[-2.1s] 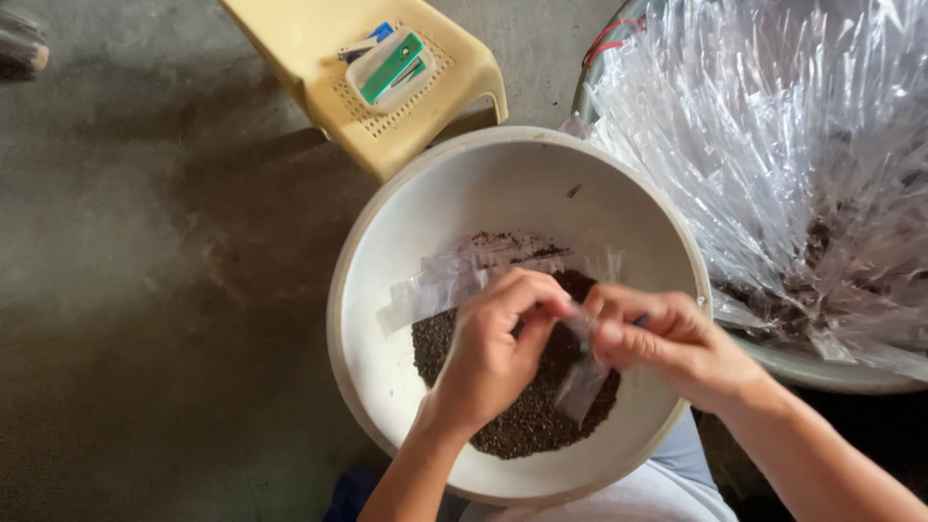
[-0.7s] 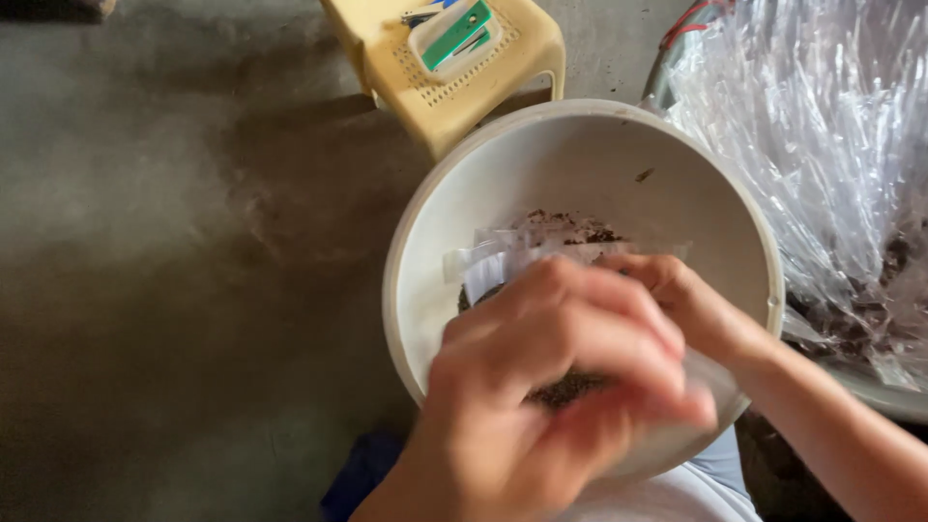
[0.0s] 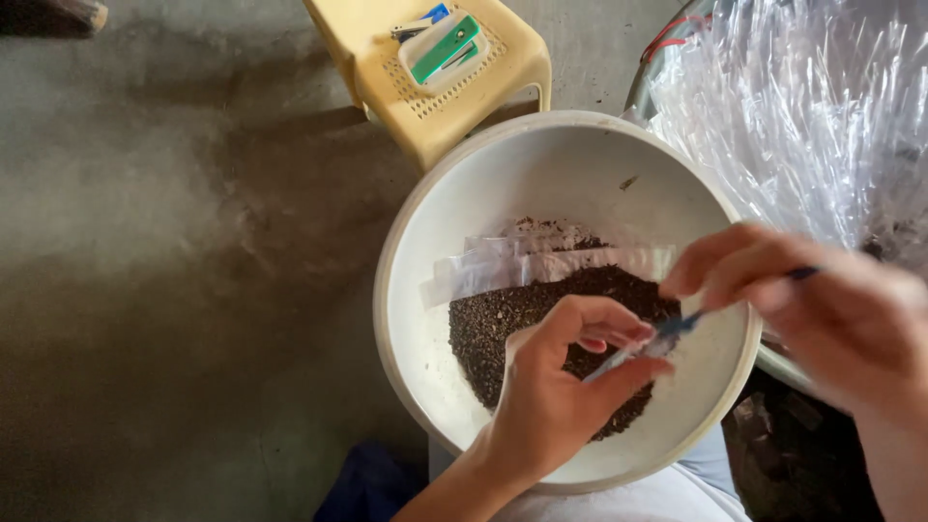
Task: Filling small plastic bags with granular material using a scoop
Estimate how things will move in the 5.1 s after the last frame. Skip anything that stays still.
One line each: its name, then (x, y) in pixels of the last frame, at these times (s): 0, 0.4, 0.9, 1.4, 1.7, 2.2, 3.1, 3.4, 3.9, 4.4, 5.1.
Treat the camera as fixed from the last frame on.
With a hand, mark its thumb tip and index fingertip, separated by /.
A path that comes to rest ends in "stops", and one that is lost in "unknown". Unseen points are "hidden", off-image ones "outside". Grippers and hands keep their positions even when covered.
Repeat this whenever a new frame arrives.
small blue scoop: (725, 304) (738, 332) (754, 368) (691, 246) (701, 263) (691, 353) (647, 271) (574, 298) (695, 314) (718, 324) (663, 255)
narrow clear plastic bag: (624, 360) (621, 335) (615, 282) (630, 249) (658, 279) (548, 231) hidden hidden hidden hidden hidden
narrow clear plastic bag: hidden hidden hidden hidden hidden hidden hidden (534, 315) (594, 370) (624, 313) (636, 248)
left hand: (669, 370)/(635, 329) (718, 336)/(685, 315) (558, 228)/(563, 219) (625, 282)/(651, 284) (640, 318)/(639, 303) (465, 144)/(468, 157) (659, 243)/(667, 224) (637, 393)/(575, 364) (659, 375)/(616, 321) (718, 387)/(676, 256) (623, 306)/(645, 317)
right hand: (768, 290)/(704, 301) (646, 358)/(615, 299) (825, 353)/(663, 349) (641, 250)/(669, 257) (665, 277)/(659, 268) (642, 335)/(635, 342) (622, 288)/(604, 241) (572, 302)/(556, 307) (709, 326)/(691, 334) (706, 381)/(646, 335) (630, 263)/(645, 271)

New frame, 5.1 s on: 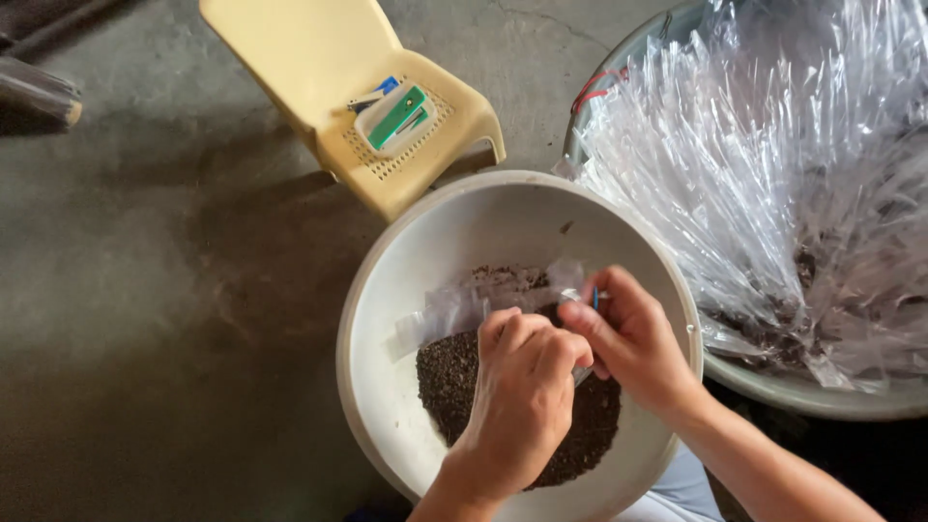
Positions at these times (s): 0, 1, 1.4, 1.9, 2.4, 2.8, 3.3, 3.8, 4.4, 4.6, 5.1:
small blue scoop: (594, 300) (627, 342) (664, 333) (699, 324) (535, 343) (607, 341) (600, 395) (592, 445) (627, 315) (619, 303) (627, 337)
narrow clear plastic bag: (568, 297) (572, 307) (714, 200) hidden hidden hidden hidden hidden hidden hidden hidden
narrow clear plastic bag: hidden hidden hidden (556, 258) (433, 399) (536, 424) (567, 376) (530, 375) (597, 314) (558, 300) (562, 349)
left hand: (564, 352)/(582, 362) (554, 296)/(544, 302) (568, 229)/(559, 208) (552, 268)/(557, 239) (515, 462)/(461, 449) (580, 429)/(551, 408) (577, 388)/(552, 377) (504, 307)/(511, 288) (550, 360)/(569, 357) (546, 327)/(552, 335) (569, 361)/(560, 333)
right hand: (566, 311)/(582, 316) (592, 331)/(581, 275) (758, 291)/(749, 286) (716, 289)/(698, 287) (522, 352)/(521, 360) (611, 310)/(596, 334) (549, 382)/(567, 361) (589, 404)/(542, 420) (603, 312)/(573, 284) (574, 306)/(591, 295) (581, 352)/(567, 346)

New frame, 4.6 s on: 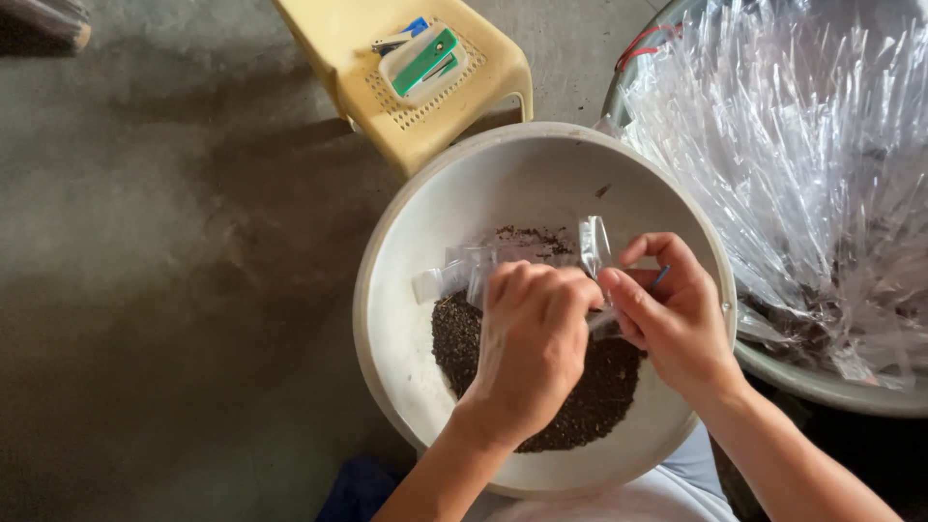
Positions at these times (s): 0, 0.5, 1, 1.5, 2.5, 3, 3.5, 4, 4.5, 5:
small blue scoop: (660, 277) (664, 312) (867, 284) (720, 291) (579, 326) (683, 317) (666, 303) (651, 291) (638, 281) (662, 350)
narrow clear plastic bag: (596, 268) (594, 319) (771, 174) hidden hidden hidden hidden hidden hidden hidden
narrow clear plastic bag: hidden hidden hidden (593, 228) (515, 407) (555, 383) (554, 342) (635, 279) (612, 257) (598, 374)
left hand: (584, 295)/(592, 303) (603, 332)/(595, 302) (599, 202)/(606, 194) (580, 231)/(589, 217) (578, 438)/(493, 415) (614, 383)/(588, 349) (597, 330)/(571, 321) (574, 312)/(586, 299) (579, 322)/(604, 334) (581, 323)/(579, 326)
right hand: (611, 276)/(629, 266) (614, 324)/(597, 317) (809, 259)/(810, 269) (737, 267)/(711, 260) (561, 339)/(563, 356) (712, 290)/(675, 304) (559, 359)/(538, 368) (738, 252)/(741, 256) (612, 280)/(616, 304) (626, 365)/(616, 403)

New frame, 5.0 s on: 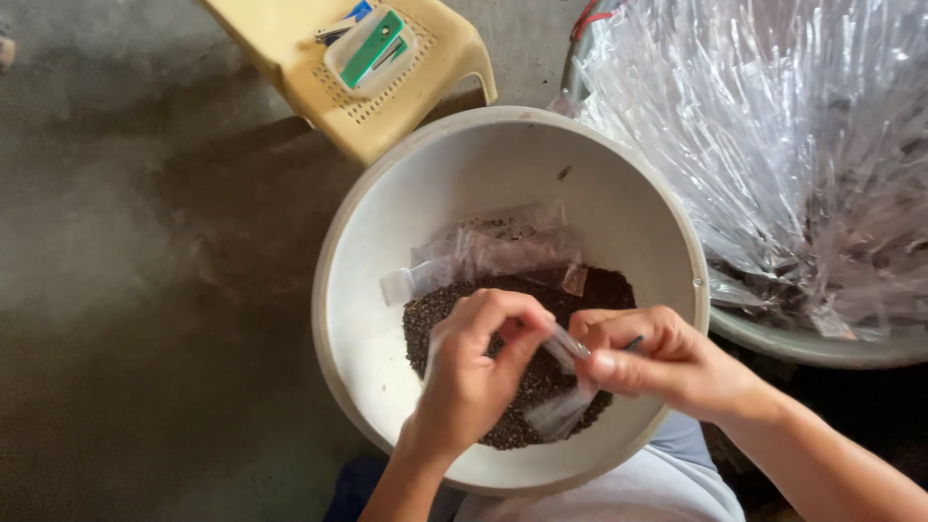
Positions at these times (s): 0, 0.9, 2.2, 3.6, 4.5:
small blue scoop: (632, 345) hidden hidden (630, 254) (846, 210)
narrow clear plastic bag: hidden (544, 195) (523, 319) (584, 277) hidden
left hand: (547, 324)/(545, 327) (534, 200)/(534, 186) (568, 341)/(527, 312) (560, 315)/(551, 303) (559, 272)/(580, 257)

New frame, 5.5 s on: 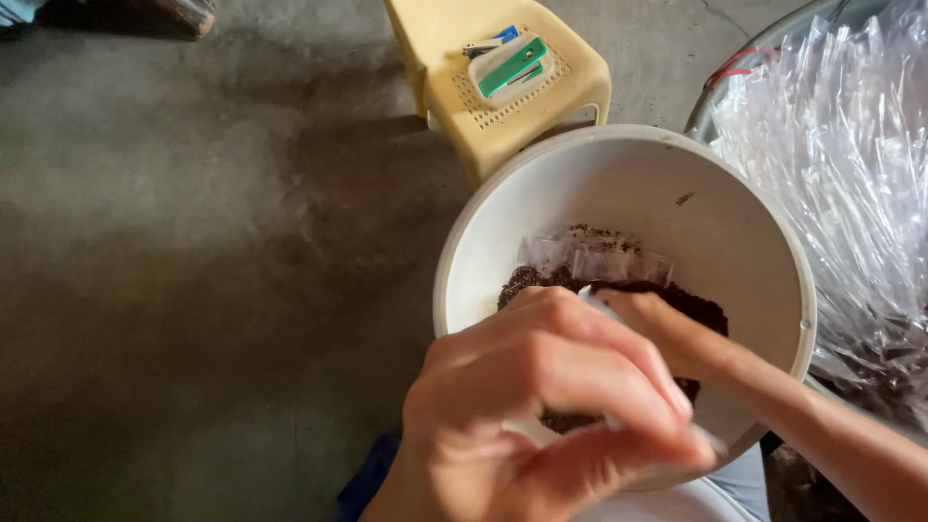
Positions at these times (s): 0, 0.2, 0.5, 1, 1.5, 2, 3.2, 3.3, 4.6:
small blue scoop: (692, 294) (637, 292) (728, 319) (709, 379) (692, 431) (689, 321) hidden hidden (781, 267)
narrow clear plastic bag: (602, 312) (571, 373) (636, 355) (702, 319) (617, 301) (640, 304) hidden hidden hidden
narrow clear plastic bag: hidden hidden hidden hidden hidden hidden (636, 244) (635, 246) (659, 311)
left hand: (696, 414)/(648, 395) (645, 389)/(595, 372) (688, 362)/(660, 327) (747, 345)/(721, 280) (617, 271)/(623, 247) (643, 299)/(645, 281) (617, 230)/(622, 229) (620, 227)/(622, 218) (657, 335)/(688, 302)
right hand: (625, 338)/(582, 303) (629, 289)/(622, 314) (749, 305)/(723, 317) (717, 321)/(693, 285) (687, 386)/(644, 389) (658, 321)/(642, 314) outside outside (810, 242)/(782, 249)

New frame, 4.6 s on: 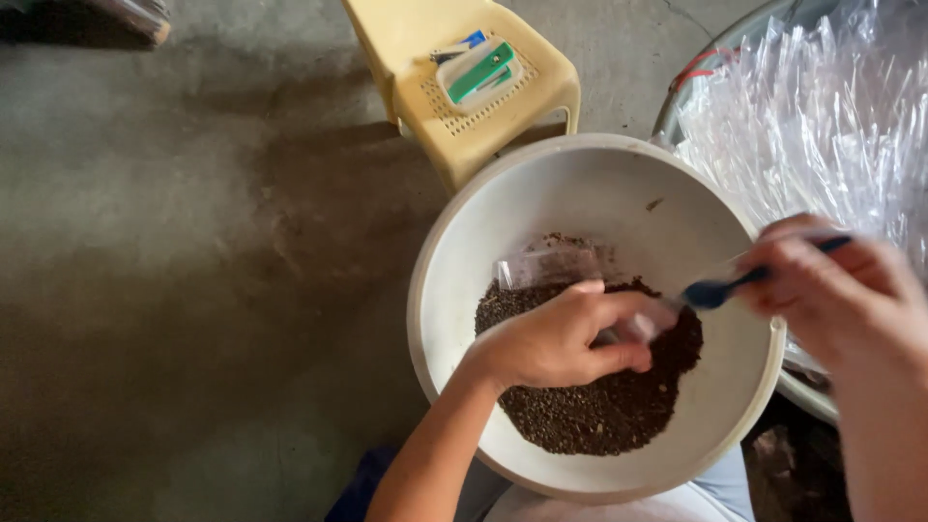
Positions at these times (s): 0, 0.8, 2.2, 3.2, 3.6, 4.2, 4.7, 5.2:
small blue scoop: (754, 274) (691, 328) hidden (696, 254) (722, 300) (894, 267) (801, 287) (747, 298)
narrow clear plastic bag: (638, 325) (602, 255) (660, 293) (640, 244) (649, 309) (798, 183) hidden hidden
narrow clear plastic bag: hidden hidden hidden hidden hidden hidden (610, 269) (577, 382)
left hand: (637, 350)/(665, 314) (599, 252)/(601, 242) (683, 318)/(647, 297) (630, 276)/(650, 286) (639, 278)/(638, 271) (621, 218)/(605, 207) (621, 237)/(624, 230) (621, 303)/(628, 306)
right hand: (780, 249)/(754, 256) (710, 315)/(694, 243) (611, 340)/(594, 321) (653, 262)/(666, 253) (696, 300)/(693, 335) (846, 253)/(844, 265) (824, 250)/(787, 258) (769, 282)/(740, 291)

